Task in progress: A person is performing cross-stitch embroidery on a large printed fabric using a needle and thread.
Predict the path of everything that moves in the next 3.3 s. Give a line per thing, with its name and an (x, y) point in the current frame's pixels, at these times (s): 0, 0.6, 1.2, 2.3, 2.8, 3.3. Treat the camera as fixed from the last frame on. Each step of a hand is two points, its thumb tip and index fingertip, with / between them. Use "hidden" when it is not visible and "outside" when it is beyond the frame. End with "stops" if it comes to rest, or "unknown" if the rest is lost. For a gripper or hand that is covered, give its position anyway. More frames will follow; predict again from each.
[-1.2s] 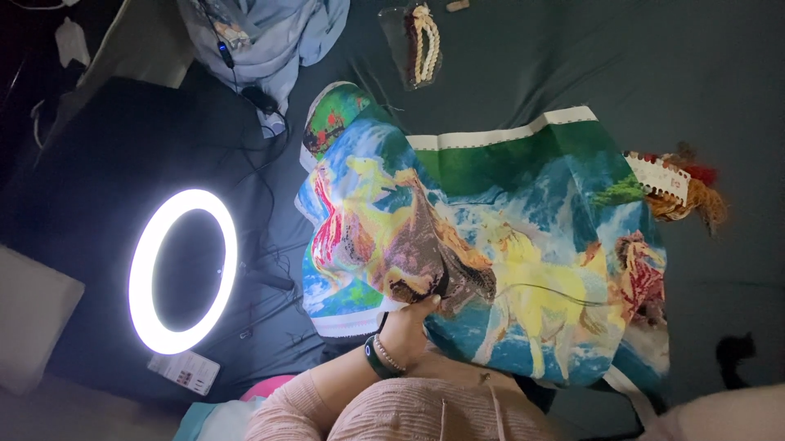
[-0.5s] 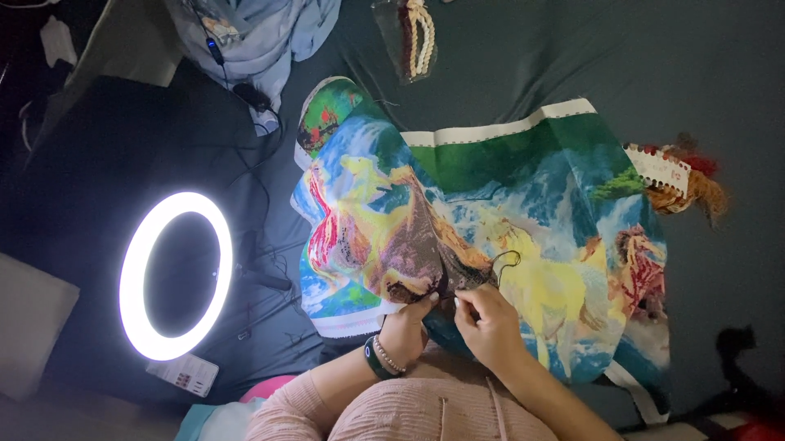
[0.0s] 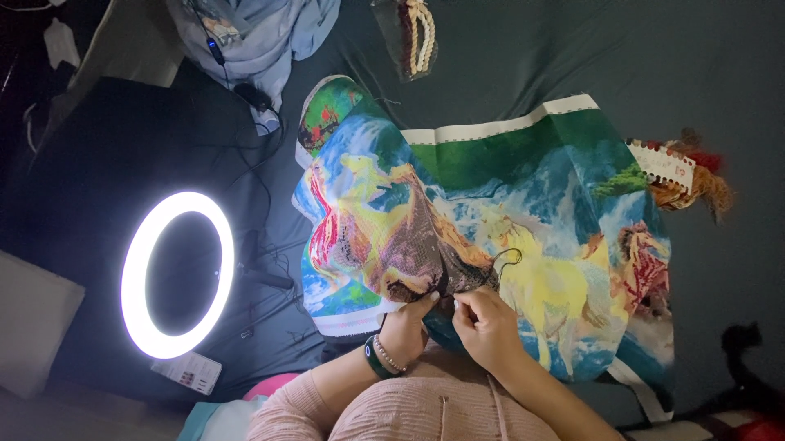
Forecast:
needle with dark thread: (472, 284) (472, 283) (473, 282) (521, 259) hidden hidden
left hand: (426, 320)/(437, 294) (421, 318)/(439, 288) (444, 294)/(451, 295) (431, 308)/(443, 290) (424, 311)/(443, 294) (419, 309)/(431, 283)
right hand: (459, 303)/(457, 300) (459, 301)/(454, 295) (460, 297)/(457, 300) (641, 266)/(619, 263) unknown

